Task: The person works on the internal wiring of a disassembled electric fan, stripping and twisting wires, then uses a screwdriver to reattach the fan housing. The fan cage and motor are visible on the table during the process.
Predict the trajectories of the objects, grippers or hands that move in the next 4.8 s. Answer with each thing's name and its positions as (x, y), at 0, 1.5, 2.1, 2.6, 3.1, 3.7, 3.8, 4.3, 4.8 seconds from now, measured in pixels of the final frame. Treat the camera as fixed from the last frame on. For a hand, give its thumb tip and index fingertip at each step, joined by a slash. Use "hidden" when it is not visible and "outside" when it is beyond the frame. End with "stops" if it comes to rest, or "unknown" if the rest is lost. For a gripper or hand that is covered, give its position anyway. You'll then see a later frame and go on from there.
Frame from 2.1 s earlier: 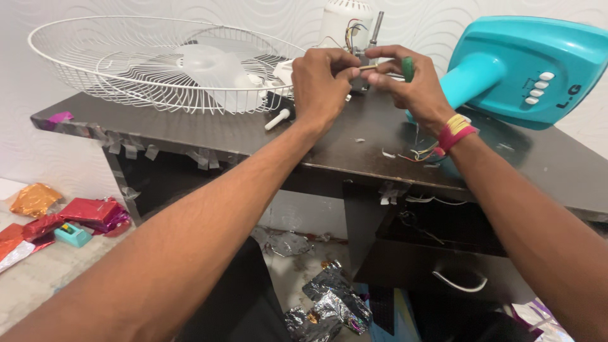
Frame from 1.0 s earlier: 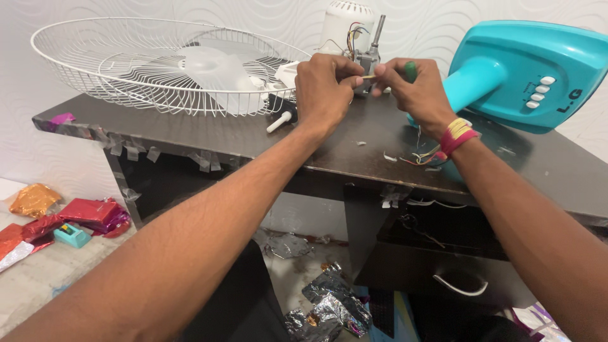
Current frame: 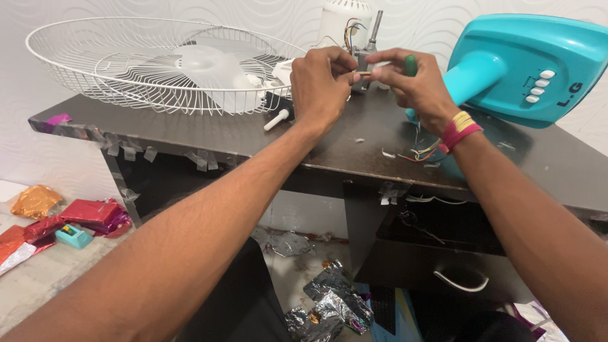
green screwdriver: (409, 66) (406, 67) (411, 68) (407, 71) (389, 88) (387, 86) (393, 82) (490, 133) (478, 124)
small metal bolt: (365, 73) (366, 74) (367, 76) (365, 76) (347, 96) hidden hidden hidden hidden
left hand: (354, 74)/(352, 65) (357, 74)/(355, 68) (356, 76)/(355, 68) (357, 79)/(355, 72) (339, 95)/(340, 91) (347, 99)/(342, 88) (354, 101)/(349, 98) (376, 100)/(363, 98) (381, 102)/(365, 105)
right hand: (377, 75)/(373, 67) (373, 57)/(370, 85) (375, 85)/(377, 71) (367, 81)/(367, 78) (364, 104)/(361, 94) (366, 100)/(365, 92) (372, 89)/(374, 83) (479, 76)/(489, 86) (463, 75)/(472, 85)

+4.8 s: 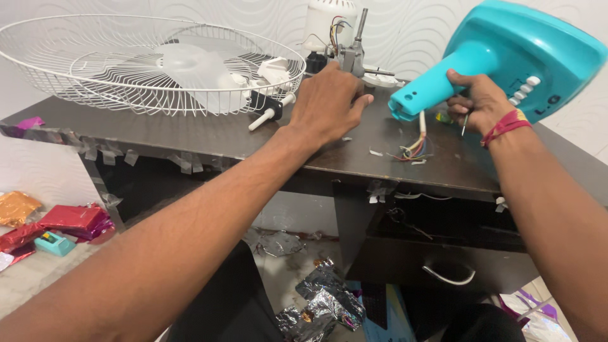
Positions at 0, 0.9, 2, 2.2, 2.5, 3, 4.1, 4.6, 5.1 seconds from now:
turquoise fan base: (513, 62) (538, 81) (534, 83) (526, 84) (509, 90) (476, 74) (460, 75) stops
green screwdriver: (466, 120) (472, 105) outside (604, 114) (569, 116) (476, 100) (461, 103) (422, 151) (441, 150)
left hand: (370, 99)/(354, 102) (372, 107)/(354, 107) (341, 108)/(340, 105) (347, 110)/(347, 105) (358, 111)/(355, 105) (373, 111)/(361, 104) (402, 98)/(393, 88) (404, 102)/(393, 106) (405, 102)/(388, 104)
right hand: (450, 71)/(460, 80) (457, 64)/(470, 80) (549, 114)/(573, 111) (534, 112)/(568, 118) (502, 113)/(545, 118) (427, 97)/(456, 101) (472, 96)/(476, 100) (434, 157)/(432, 162) (440, 161)/(433, 149)

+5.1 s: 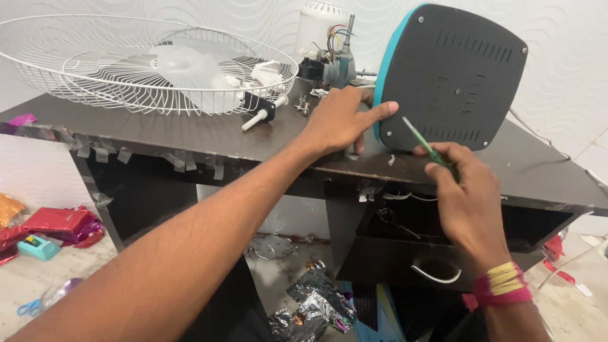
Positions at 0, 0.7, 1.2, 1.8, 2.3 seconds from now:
green screwdriver: (430, 151) (384, 168) (408, 150) (424, 158) (421, 157)
right hand: (429, 162)/(422, 150) (367, 181)/(372, 155) (390, 162)/(399, 169) (434, 158)/(431, 157) (429, 154)/(426, 153)

